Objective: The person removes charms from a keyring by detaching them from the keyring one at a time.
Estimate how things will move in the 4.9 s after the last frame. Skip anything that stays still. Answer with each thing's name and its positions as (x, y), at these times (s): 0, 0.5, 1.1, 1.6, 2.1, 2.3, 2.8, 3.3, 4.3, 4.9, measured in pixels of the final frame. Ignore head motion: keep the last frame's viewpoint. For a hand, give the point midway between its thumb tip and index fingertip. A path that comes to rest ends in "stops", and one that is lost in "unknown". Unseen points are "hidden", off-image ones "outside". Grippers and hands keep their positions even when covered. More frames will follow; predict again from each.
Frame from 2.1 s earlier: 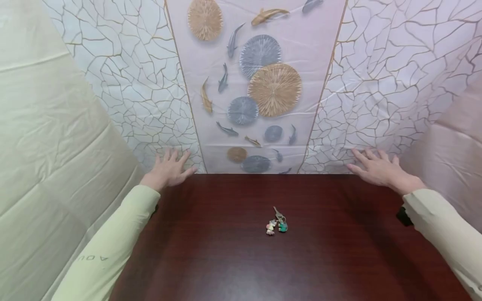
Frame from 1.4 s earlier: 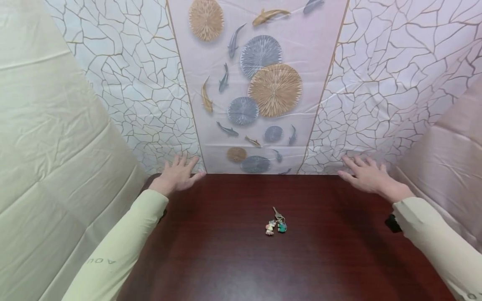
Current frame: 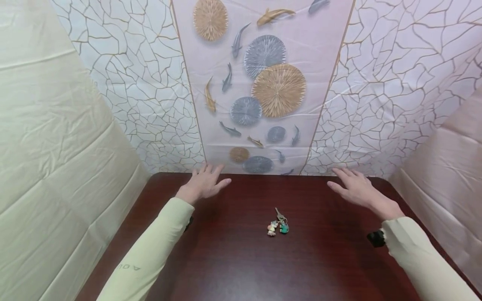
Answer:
green dinosaur charm: (285, 228) (285, 228) (285, 228) (285, 228) (285, 228) (285, 228) (285, 228) (284, 232) (280, 236) (280, 238)
left hand: (232, 171) (244, 177) (261, 186) (275, 201) (284, 213) (284, 217) (284, 222) (283, 223) (281, 224) (279, 225)
right hand: (334, 175) (327, 182) (316, 194) (307, 205) (300, 212) (296, 216) (293, 223) (291, 224) (289, 229) (289, 231)

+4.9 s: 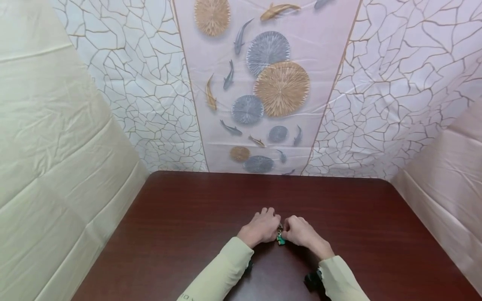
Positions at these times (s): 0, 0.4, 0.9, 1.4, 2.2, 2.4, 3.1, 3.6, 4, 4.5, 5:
green dinosaur charm: (281, 240) (285, 237) (286, 228) (286, 221) (286, 218) (286, 218) (285, 218) (289, 225) (289, 226) (283, 226) (284, 225)
left hand: (280, 227) (280, 228) (286, 220) (288, 214) (288, 211) (288, 211) (287, 214) (292, 218) (293, 219) (287, 219) (287, 219)
right hand: (289, 232) (290, 227) (291, 218) (291, 209) (291, 204) (290, 203) (292, 210) (296, 213) (295, 215) (291, 214) (290, 214)

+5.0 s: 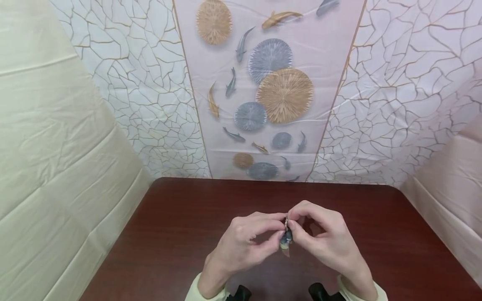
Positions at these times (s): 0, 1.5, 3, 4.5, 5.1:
keyring with key and pink-white figurine charm: (285, 244) (277, 242) (274, 240) stops
green dinosaur charm: (287, 237) (280, 233) (276, 244) stops
left hand: (290, 230) (281, 220) (276, 226) stops
right hand: (293, 225) (288, 225) (284, 230) stops

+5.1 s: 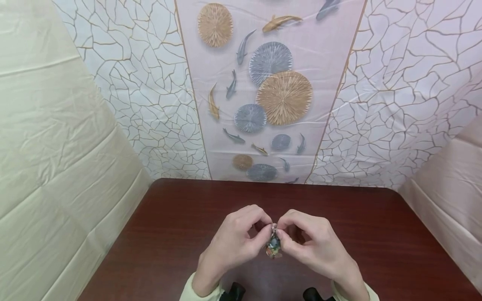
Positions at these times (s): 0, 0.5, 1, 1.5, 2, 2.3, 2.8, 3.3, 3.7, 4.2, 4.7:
keyring with key and pink-white figurine charm: (272, 242) (272, 242) (271, 240) (271, 240) (272, 241) (271, 240) (271, 240) (269, 235) (268, 232) (266, 229) (266, 227)
green dinosaur charm: (275, 242) (276, 244) (274, 241) (276, 240) (276, 242) (276, 241) (277, 241) (276, 238) (281, 236) (297, 231) (323, 224)
left hand: (274, 226) (273, 227) (271, 225) (274, 223) (273, 225) (271, 224) (272, 223) (271, 217) (269, 214) stops
right hand: (284, 233) (283, 233) (284, 233) (284, 232) (283, 233) (283, 232) (284, 232) (286, 231) (291, 227) (305, 225) (330, 216)

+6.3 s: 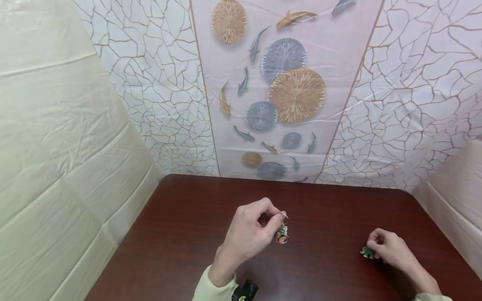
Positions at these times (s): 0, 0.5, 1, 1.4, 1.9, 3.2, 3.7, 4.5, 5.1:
keyring with key and pink-white figurine charm: (282, 230) (280, 229) (279, 227) (276, 227) (277, 227) (278, 227) (279, 229) (280, 228) (289, 238)
right hand: (372, 243) (367, 240) (363, 229) (355, 221) (347, 213) (308, 221) (289, 227) (285, 225) (293, 226)

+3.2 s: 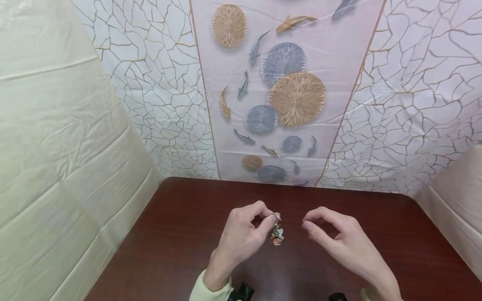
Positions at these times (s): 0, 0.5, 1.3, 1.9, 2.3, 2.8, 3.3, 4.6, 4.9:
keyring with key and pink-white figurine charm: (277, 232) (278, 234) (279, 232) (288, 243) (291, 244) (297, 248) (300, 251) (295, 252) (293, 253)
left hand: (280, 218) (280, 219) (281, 218) (288, 222) (296, 218) (296, 230) (299, 236) (292, 228) (295, 228)
right hand: (307, 225) (287, 232) (284, 230) (292, 231) (296, 230) (302, 234) (303, 235) (298, 237) (295, 238)

